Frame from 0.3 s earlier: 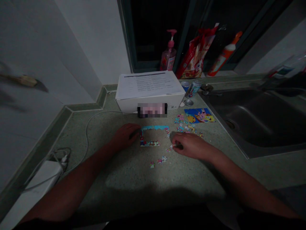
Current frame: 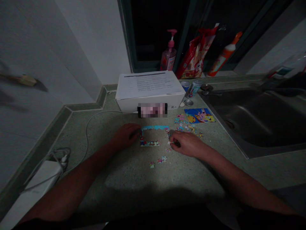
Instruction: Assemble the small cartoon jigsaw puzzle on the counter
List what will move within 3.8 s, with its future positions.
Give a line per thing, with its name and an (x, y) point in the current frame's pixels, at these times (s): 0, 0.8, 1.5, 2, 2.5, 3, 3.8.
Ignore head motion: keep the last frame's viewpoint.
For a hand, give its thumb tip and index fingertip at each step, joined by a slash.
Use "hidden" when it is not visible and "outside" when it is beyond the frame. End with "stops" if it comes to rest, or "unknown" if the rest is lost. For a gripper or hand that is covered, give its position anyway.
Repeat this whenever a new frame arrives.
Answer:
right hand: (174, 143)/(172, 143) (173, 143)/(171, 142) (173, 140)/(171, 138) (172, 140)/(171, 138) (172, 139)/(171, 141) (172, 140)/(170, 142) (175, 135)/(174, 137)

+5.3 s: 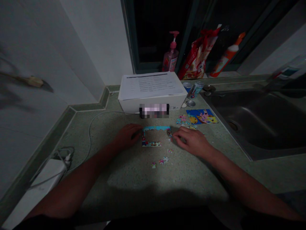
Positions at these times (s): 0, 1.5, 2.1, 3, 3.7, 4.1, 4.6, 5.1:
small magenta and blue jigsaw piece: (162, 162) (162, 162) (162, 163) (173, 144) (172, 144) (171, 143) stops
right hand: (176, 137)/(173, 139) (166, 163)/(162, 162) (166, 164)/(162, 164) (176, 145)/(174, 144) (174, 145)/(173, 144) (174, 143)/(172, 143) (173, 145)/(172, 142) (174, 142)/(173, 142)

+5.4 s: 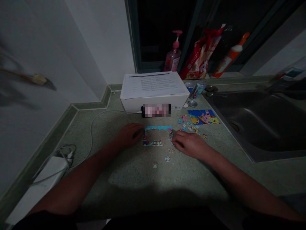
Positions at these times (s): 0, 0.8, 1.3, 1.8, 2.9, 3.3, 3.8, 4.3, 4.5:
right hand: (176, 141)/(174, 144) (175, 141)/(174, 143) (175, 141)/(173, 140) (175, 143)/(173, 142) (180, 137)/(178, 141) (180, 136)/(179, 140) (180, 136)/(179, 139) (172, 159)/(168, 156) (172, 160)/(167, 157)

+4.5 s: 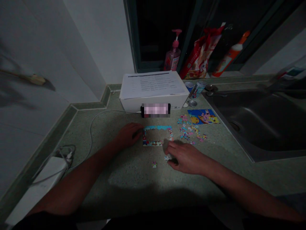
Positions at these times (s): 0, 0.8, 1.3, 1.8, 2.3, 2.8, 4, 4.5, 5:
small light blue and white jigsaw piece: (167, 158) (166, 157) (170, 146) (170, 144) stops
right hand: (172, 160)/(167, 157) (171, 159)/(167, 159) (174, 148)/(171, 147) (174, 145)/(172, 143) (174, 145)/(171, 143) (173, 145)/(170, 145) (175, 141)/(174, 143) (176, 140)/(174, 142) (181, 138)/(180, 142)

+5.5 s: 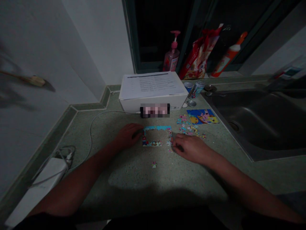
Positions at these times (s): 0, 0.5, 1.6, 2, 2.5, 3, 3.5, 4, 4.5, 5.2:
small pink and white jigsaw piece: (170, 151) (170, 151) (170, 152) (170, 152) (169, 152) (167, 143) stops
right hand: (176, 146)/(175, 148) (174, 151)/(173, 152) (173, 154)/(170, 152) (174, 154)/(170, 152) (173, 154)/(169, 152) (170, 146)/(167, 143) (169, 145)/(166, 141) (169, 145)/(166, 141) (170, 145)/(166, 140) (170, 145)/(167, 147)

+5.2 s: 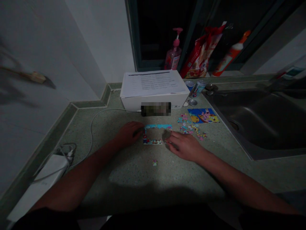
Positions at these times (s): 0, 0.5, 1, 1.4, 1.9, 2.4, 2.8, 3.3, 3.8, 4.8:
small green and pink jigsaw piece: (155, 163) (155, 163) (155, 162) (156, 161) (162, 150) (162, 153) (161, 153) (162, 150) (168, 141) (165, 142)
left hand: (141, 132)/(145, 128) (141, 131)/(144, 128) (140, 131)/(144, 127) (143, 135)/(146, 133) (159, 156)/(160, 152) (159, 158)/(162, 159) (158, 155)/(161, 156) (160, 153)/(160, 152) (158, 146)/(159, 147) (162, 142)/(163, 145)
right hand: (170, 144)/(168, 145) (157, 168)/(155, 162) (158, 164)/(155, 161) (160, 163)/(156, 160) (166, 153)/(165, 150) (166, 157)/(166, 155) (164, 157)/(165, 155) (165, 151)/(162, 152) (172, 140)/(168, 139) (169, 143)/(165, 143)

